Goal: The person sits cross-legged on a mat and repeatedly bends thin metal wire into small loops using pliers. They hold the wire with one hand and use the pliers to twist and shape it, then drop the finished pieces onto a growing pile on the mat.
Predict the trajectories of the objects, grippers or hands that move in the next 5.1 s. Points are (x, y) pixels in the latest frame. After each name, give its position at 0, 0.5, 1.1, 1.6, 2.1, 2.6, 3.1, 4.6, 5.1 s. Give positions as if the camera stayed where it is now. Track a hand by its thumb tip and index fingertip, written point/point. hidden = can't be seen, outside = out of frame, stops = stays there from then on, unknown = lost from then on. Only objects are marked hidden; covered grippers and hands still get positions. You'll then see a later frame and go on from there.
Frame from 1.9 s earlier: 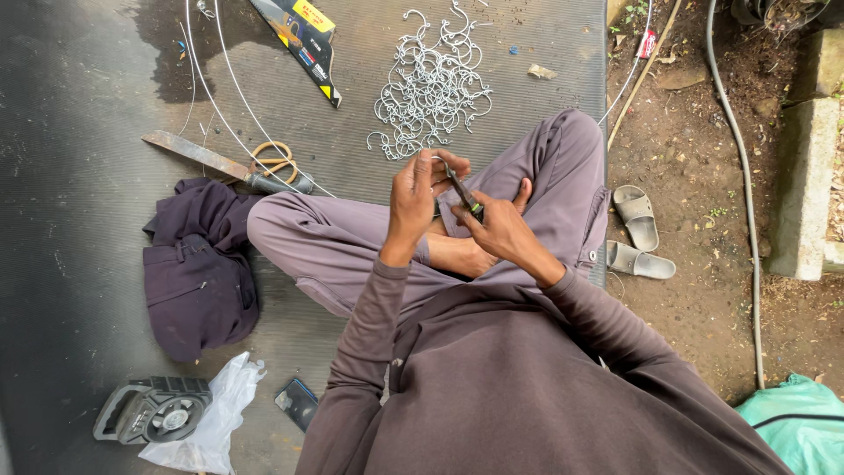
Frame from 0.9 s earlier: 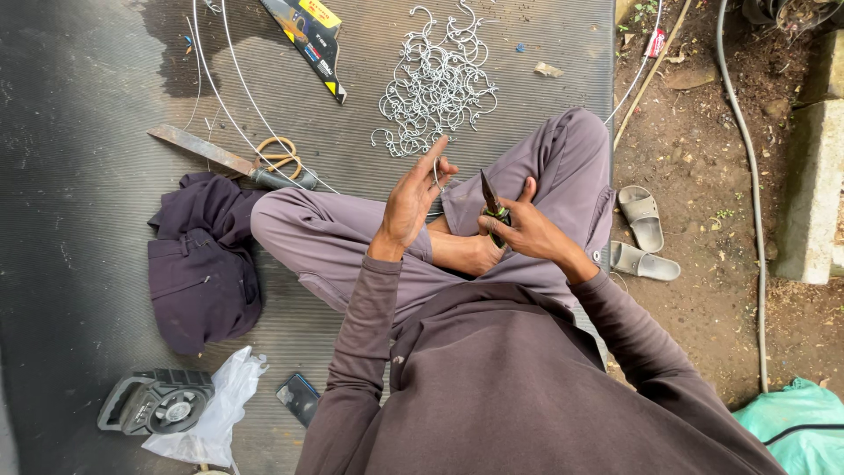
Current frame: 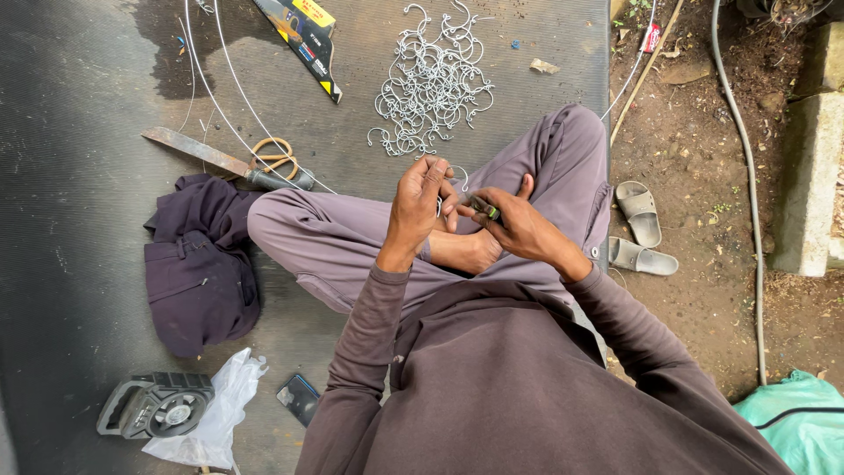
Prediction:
green and black pliers: (483, 207) (489, 204) (492, 211) (500, 225) (493, 222) (513, 202) (515, 193) (503, 188) (501, 185)
small bent wire hook: (456, 177) (468, 191) (480, 206) (487, 220) (481, 209) (443, 165) (377, 48) stops
long coiled metal wire: (216, 104) (216, 104) (216, 104) (216, 104) (216, 104) (216, 104) (216, 104) (215, 61) (202, 54)
left hand: (441, 163)/(450, 177) (448, 172)/(457, 188) (465, 183)/(470, 202) (473, 197)/(474, 218) (465, 189)/(472, 206) (429, 146)/(430, 153) (275, 112)/(280, 105) (274, 117)/(268, 102) (263, 131)/(271, 117)
right hand: (480, 221)/(475, 197) (480, 212)/(475, 183) (483, 217)/(481, 188) (490, 224)/(483, 203) (477, 227)/(474, 198) (497, 189)/(484, 210) (497, 177)/(489, 190) (487, 179)/(480, 194) (482, 172)/(472, 190)

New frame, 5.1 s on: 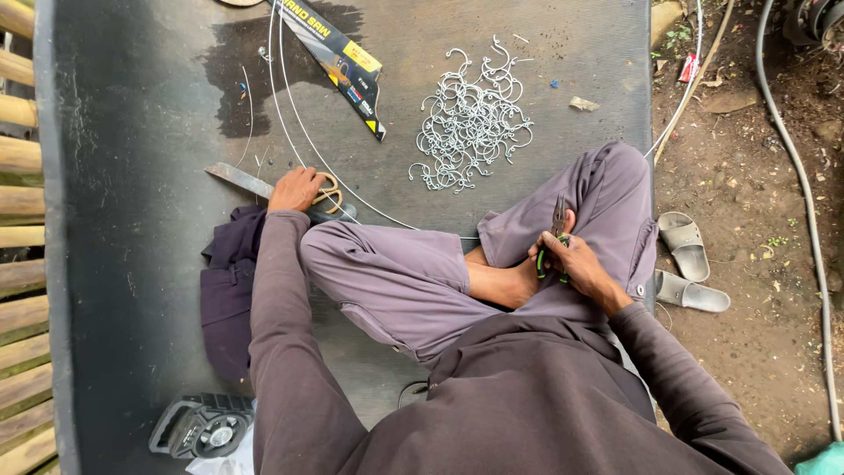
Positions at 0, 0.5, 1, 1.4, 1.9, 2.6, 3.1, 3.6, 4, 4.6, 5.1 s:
green and black pliers: (555, 236) (554, 233) (553, 250) (576, 269) (591, 267) (602, 294) (589, 273) (593, 245) (587, 235) (611, 224) (641, 175)
long coiled metal wire: (281, 119) (240, 108) (315, 136) (329, 135) (328, 127) (350, 132) (337, 139) (342, 138) (378, 156) (355, 190) (463, 177)
left hand: (323, 179)/(331, 166) (261, 130)/(269, 111) (455, 237)/(460, 224) (457, 232)/(462, 217) (462, 238)/(466, 222) (504, 246)/(497, 239) (516, 231)/(503, 228) (545, 212)/(524, 220) (551, 204)/(541, 216) (539, 223)/(527, 217) (363, 378)/(318, 401)
right hand: (536, 222)/(525, 239) (534, 220)/(523, 238) (540, 232)/(527, 248) (591, 275)/(564, 300) (612, 269)/(594, 299) (614, 301)/(614, 329) (575, 309)/(588, 300) (584, 224)/(605, 231) (586, 211)/(600, 218) (589, 215)/(611, 208) (630, 154)/(648, 168)

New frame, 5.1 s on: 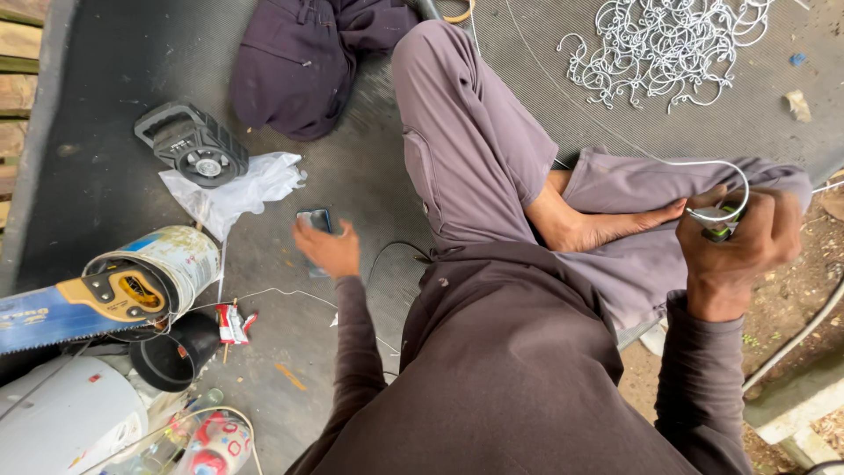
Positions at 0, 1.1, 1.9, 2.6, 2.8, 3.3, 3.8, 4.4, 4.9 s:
green and black pliers: (717, 224) (723, 231) (733, 222) stops
long coiled metal wire: (580, 106) (603, 117) (617, 112) (619, 113) stops
left hand: (340, 214)/(291, 207) (340, 230)/(290, 220) stops
right hand: (729, 199)/(730, 223) (733, 207)/(738, 216) (743, 198)/(746, 206) (745, 196)/(747, 203) (744, 198)/(748, 206) (739, 199)/(743, 211) (743, 204)/(745, 213) stops

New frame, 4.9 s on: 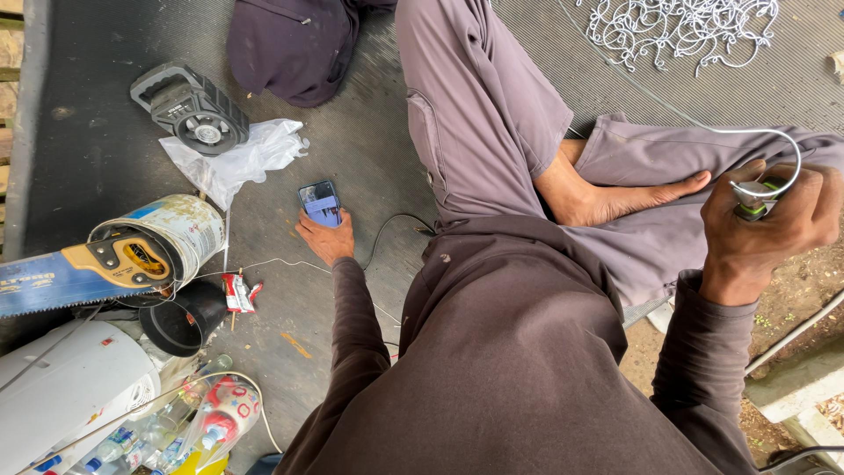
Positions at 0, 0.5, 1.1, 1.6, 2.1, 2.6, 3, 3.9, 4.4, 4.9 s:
green and black pliers: (754, 202) (752, 201) (757, 202) (759, 200) (739, 206) (746, 211) (790, 192) (707, 158) (707, 155) (777, 108)
long coiled metal wire: (637, 86) (636, 85) (641, 87) (640, 86) (592, 65) outside outside outside outside outside
black smartphone: (320, 206) (321, 207) (322, 207) (322, 209) (319, 205) (339, 220) stops
left hand: (344, 202)/(290, 199) (344, 201)/(290, 199) (346, 202)/(295, 203) (344, 200)/(291, 202) (338, 199)/(294, 212) (636, 126)/(674, 52) (690, 106)/(702, 95) (692, 111)/(708, 98) (702, 86)/(711, 63) (777, 53)/(790, 31)
right hand: (769, 180)/(765, 194) (768, 173)/(768, 186) (771, 178)/(770, 190) (773, 176)/(773, 188) (749, 167)/(766, 184) (768, 181)/(791, 188) (796, 178)/outside (688, 158)/(734, 163) (665, 154)/(730, 139) (769, 123)/outside

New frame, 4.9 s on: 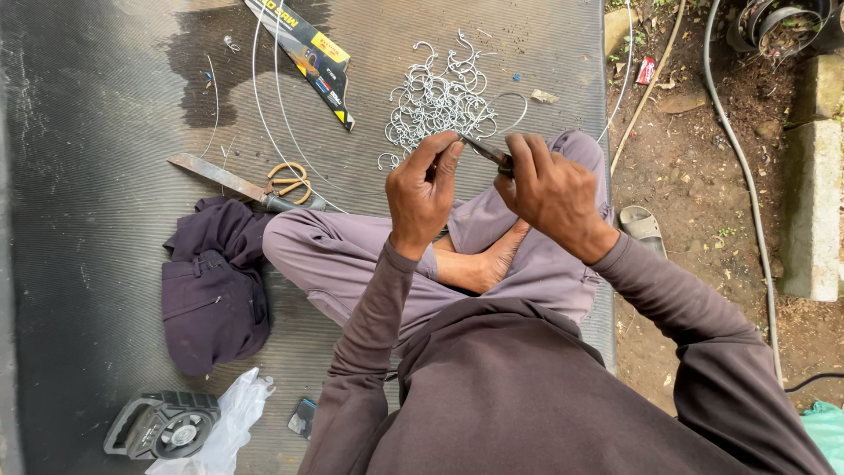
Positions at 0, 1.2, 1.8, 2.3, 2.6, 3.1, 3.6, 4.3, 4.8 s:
green and black pliers: (498, 158) (494, 145) (496, 119) (495, 116) (497, 118) (494, 193) (499, 173) (492, 148) (492, 146)
long coiled metal wire: (298, 148) (295, 142) (292, 142) (293, 141) (292, 138) (309, 137) (303, 131) stops
left hand: (458, 147)/(455, 135) (450, 131)/(447, 118) (437, 114)/(435, 102) (441, 106)/(438, 95) (440, 113)/(438, 103) (419, 170)/(425, 151) (397, 147)/(399, 116) (421, 138)/(430, 110) (421, 136)/(431, 106)
right hand: (507, 165)/(513, 134) (488, 157)/(503, 137) (509, 122)/(516, 91) (514, 120)/(521, 95) (508, 143)/(519, 111) (518, 241)/(494, 220) (510, 215)/(514, 173) (520, 166)/(521, 132) (521, 155)/(523, 131)

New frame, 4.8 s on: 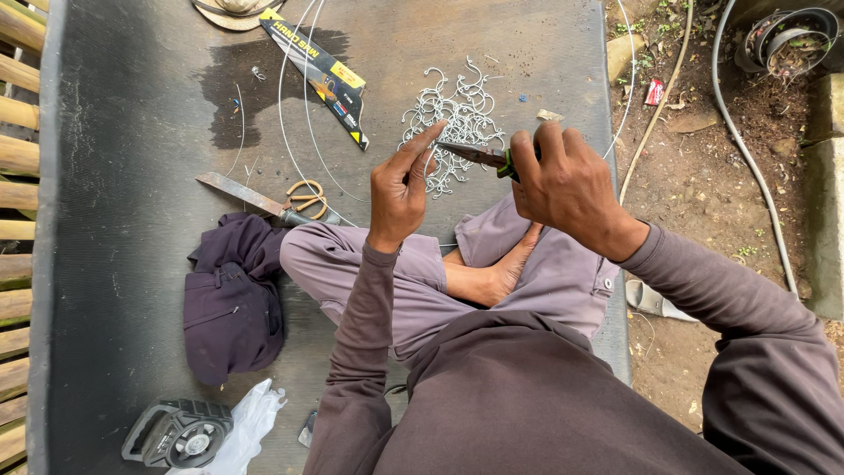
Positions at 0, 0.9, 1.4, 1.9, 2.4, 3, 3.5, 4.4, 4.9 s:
green and black pliers: (493, 160) (479, 224) (503, 228) (532, 232) (570, 238) (570, 238) (548, 233) (402, 214) (393, 219)
long coiled metal wire: (318, 149) (317, 145) (307, 137) (327, 135) (304, 138) (330, 173) (348, 166) (371, 173) (369, 176)
left hand: (428, 152)/(436, 124) (430, 178)/(430, 157) (455, 174)/(452, 164) (448, 169)/(449, 167) (438, 184)/(424, 165) (430, 245)/(407, 211) (416, 238)/(425, 218) (416, 235)/(439, 240) (410, 236)/(435, 241)
right hand: (524, 169)/(524, 146) (492, 262)/(473, 246) (526, 230)/(527, 198) (496, 142)/(473, 144) (486, 166)/(472, 164) (482, 256)/(463, 224) (566, 251)/(570, 230) (434, 229)/(420, 216) (428, 234)/(414, 220)

